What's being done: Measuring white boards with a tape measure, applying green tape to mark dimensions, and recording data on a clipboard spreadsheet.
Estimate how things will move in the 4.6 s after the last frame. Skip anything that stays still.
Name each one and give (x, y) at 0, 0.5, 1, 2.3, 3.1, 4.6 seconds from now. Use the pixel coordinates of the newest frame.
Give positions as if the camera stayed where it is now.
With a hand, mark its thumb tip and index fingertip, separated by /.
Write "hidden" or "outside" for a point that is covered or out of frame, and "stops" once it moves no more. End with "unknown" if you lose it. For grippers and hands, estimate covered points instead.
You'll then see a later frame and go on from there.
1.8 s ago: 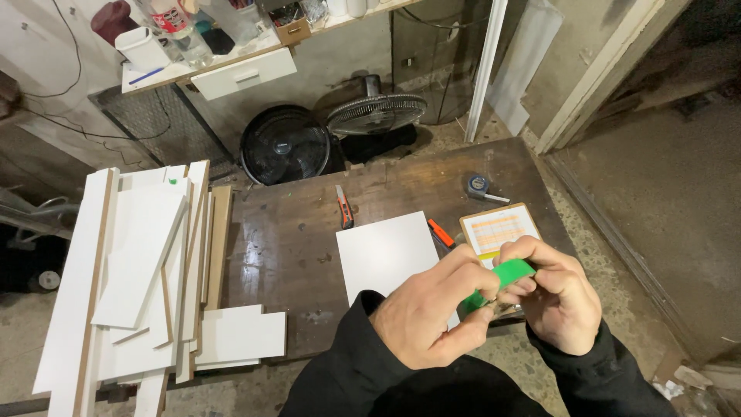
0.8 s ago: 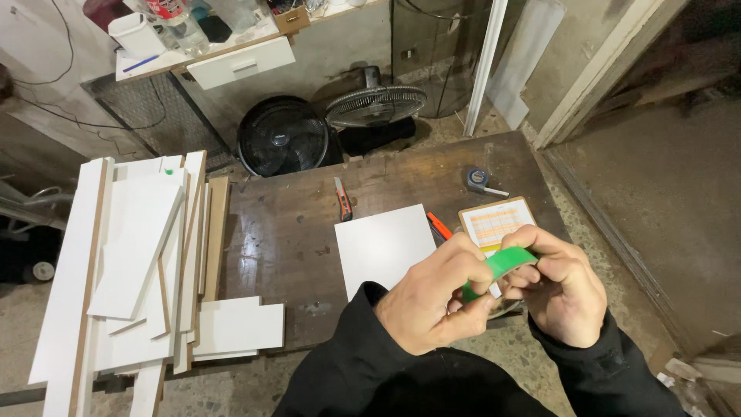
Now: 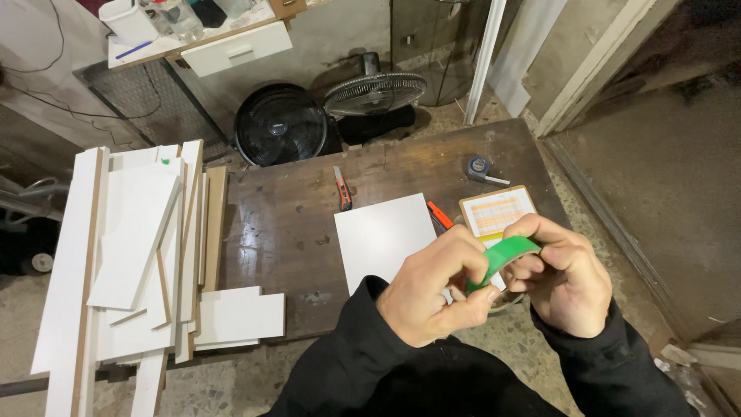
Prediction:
green tape roll: (504, 270) (504, 271) (511, 268) (505, 267) (501, 269) (454, 249)
left hand: (492, 302)/(472, 282) (497, 302)/(477, 277) (494, 292)/(471, 279) (473, 268)/(471, 261) (490, 275)/(478, 255) (398, 203)/(388, 206)
right hand: (550, 251)/(514, 247) (553, 252)/(512, 249) (558, 251)/(516, 244) (543, 245)/(505, 245) (532, 235)/(497, 232) (449, 240)/(456, 256)

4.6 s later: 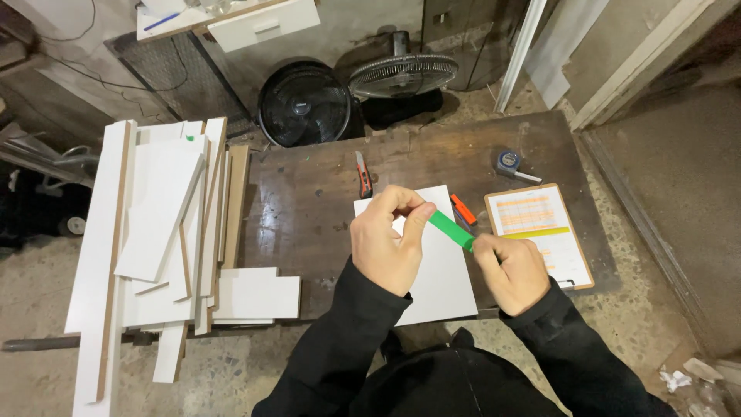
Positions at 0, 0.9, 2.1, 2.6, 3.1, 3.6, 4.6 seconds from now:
green tape roll: (480, 251) (452, 248) (472, 248) (467, 244) (467, 244) (516, 228) (411, 183)
green tape strip: (448, 226) (421, 224) (411, 225) (398, 200) (431, 234) (407, 210) (376, 180)
left hand: (429, 204)/(418, 206) (398, 205)/(391, 209) (394, 213)/(346, 199) (439, 240)/(434, 235) (439, 243)/(435, 239) (388, 197)/(387, 199) (370, 199)/(390, 175)
right hand: (477, 242)/(482, 257) (450, 238)/(460, 261) (452, 238)/(452, 236) (448, 241)/(453, 234) (452, 243)/(458, 234) (501, 221)/(510, 221) (395, 187)/(415, 176)

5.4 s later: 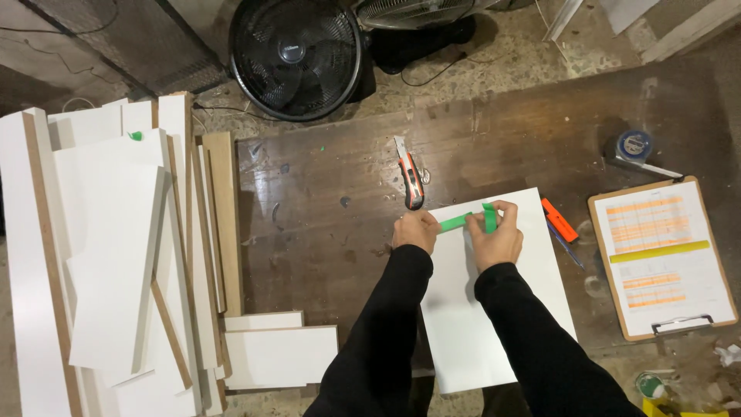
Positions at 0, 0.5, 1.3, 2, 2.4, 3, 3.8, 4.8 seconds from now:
green tape roll: (490, 218) (479, 219) (478, 216) (490, 209) (509, 199) (544, 270) outside (685, 386)
green tape strip: (454, 222) (447, 216) (444, 218) (439, 220) (441, 218) (424, 244) stops
left hand: (435, 226)/(433, 224) (433, 221)/(430, 218) (429, 223)/(416, 205) (433, 223)/(399, 217) (417, 223)/(392, 215) (574, 290)/(551, 269) unknown
right hand: (470, 218)/(492, 208) (463, 215)/(481, 207) (461, 217)/(476, 205) (441, 217)/(475, 196) (470, 210)/(503, 189) (538, 307)/(568, 267) unknown

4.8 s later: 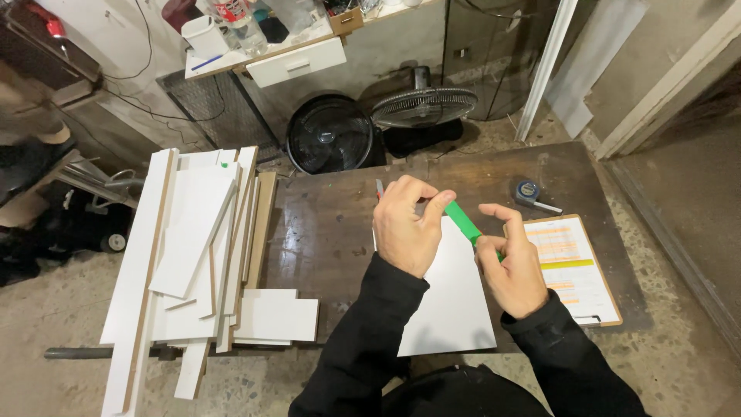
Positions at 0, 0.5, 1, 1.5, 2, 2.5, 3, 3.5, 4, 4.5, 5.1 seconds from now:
green tape roll: (492, 249) (464, 253) (460, 269) (482, 190) stops
green tape strip: (397, 223) (397, 223) (397, 223) (397, 223) (375, 216) (338, 213) (323, 216) (330, 218) (338, 221) stops
green tape strip: (461, 220) (453, 221) (395, 216) (362, 245) (342, 256) (296, 251) (275, 250) (280, 248) (292, 250) (301, 253) (301, 258)
white board: (446, 284) (446, 284) (446, 284) (433, 281) (411, 284) (362, 282) (344, 284) (348, 285) (354, 288) (363, 284) (361, 278)
white board: hidden hidden hidden hidden (466, 243) (445, 260) (432, 256) (433, 255) (453, 267) (457, 255) (455, 254)
orange highlighter: (484, 228) (484, 228) (484, 228) (484, 228) (484, 228) (484, 228) (484, 228) (484, 228) (500, 223) (502, 215) (497, 213)
left hand: (452, 193)/(434, 201) (448, 196)/(432, 204) (387, 196)/(377, 198) (388, 267)/(358, 257) (370, 274)/(336, 267) (321, 271)/(288, 261) (300, 271)/(269, 261) (302, 271)/(274, 260) (313, 272)/(286, 263) (313, 260)/(294, 262) (304, 253)/(297, 260)
right hand: (482, 241)/(485, 210) (472, 242)/(475, 199) (461, 277)/(453, 243) (461, 284)/(481, 266) (439, 283)/(460, 270) (442, 285)/(464, 257) (388, 292)/(391, 262) (379, 284)/(380, 255) (487, 261)/(505, 241) (436, 265)/(449, 247) (410, 275)/(409, 261)

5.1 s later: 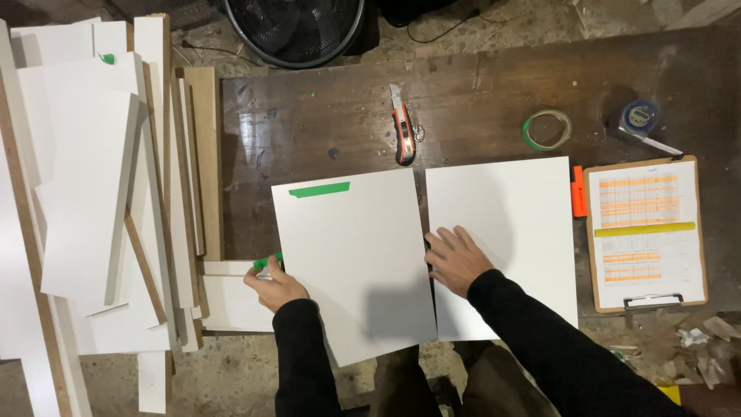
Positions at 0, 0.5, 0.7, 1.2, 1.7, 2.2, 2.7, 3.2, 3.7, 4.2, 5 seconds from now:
green tape strip: (320, 189) (354, 188) (354, 186) (377, 174) stops
green tape strip: (266, 262) (302, 258) (305, 254) (363, 235) (489, 238) (502, 181) (505, 177) (505, 174) (513, 168) stops
white board: (355, 262) (387, 261) (388, 259) (408, 239) stops
white board: (501, 247) (532, 247) (532, 247) (544, 235) stops
orange highlighter: (578, 190) (616, 186) (609, 185) (629, 184) stops
clipboard with spreadsheet: (645, 234) (659, 238) (655, 233) (669, 232) stops
left hand: (270, 258)/(261, 266) (306, 251)/(295, 260) (311, 248)/(299, 257) (377, 250)/(369, 242) (474, 240)/(474, 240) (486, 183)/(480, 189) (491, 179)/(484, 184) (492, 175)/(472, 187) (480, 173)/(462, 184) (504, 280)/(496, 256) (543, 279)/(545, 251)
right hand: (433, 275)/(432, 256) (468, 277)/(460, 248) (475, 278)/(462, 252) (477, 294)/(490, 257) (519, 242)/(511, 236) (525, 177)/(531, 162) (522, 176)/(531, 156) (533, 172)/(555, 152) (558, 179)/(580, 172) (620, 276)/(632, 275) (610, 242)/(623, 248)

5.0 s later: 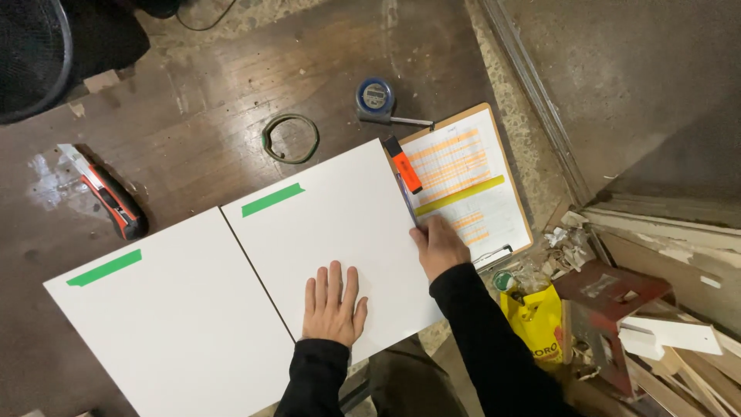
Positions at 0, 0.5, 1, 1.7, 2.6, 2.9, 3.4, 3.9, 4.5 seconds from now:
blue ballpoint pen: (411, 214) (434, 250) (434, 235) (435, 236) (368, 259) (381, 271) (344, 278) (344, 271) (369, 272)
left hand: (363, 300)/(352, 270) (362, 298)/(350, 268) (362, 302)/(350, 272) (361, 300)/(350, 271) (360, 297)/(349, 268) (357, 300)/(344, 271) (275, 318)/(274, 300) (186, 328)/(157, 305) (191, 325)/(165, 301)
right hand: (413, 231)/(427, 232) (459, 259)/(460, 253) (436, 245)/(459, 237) (439, 244)/(460, 235) (377, 278)/(378, 258) (356, 260)/(355, 256) (334, 261)/(336, 243) (338, 257)/(336, 239) (372, 258)/(362, 243)

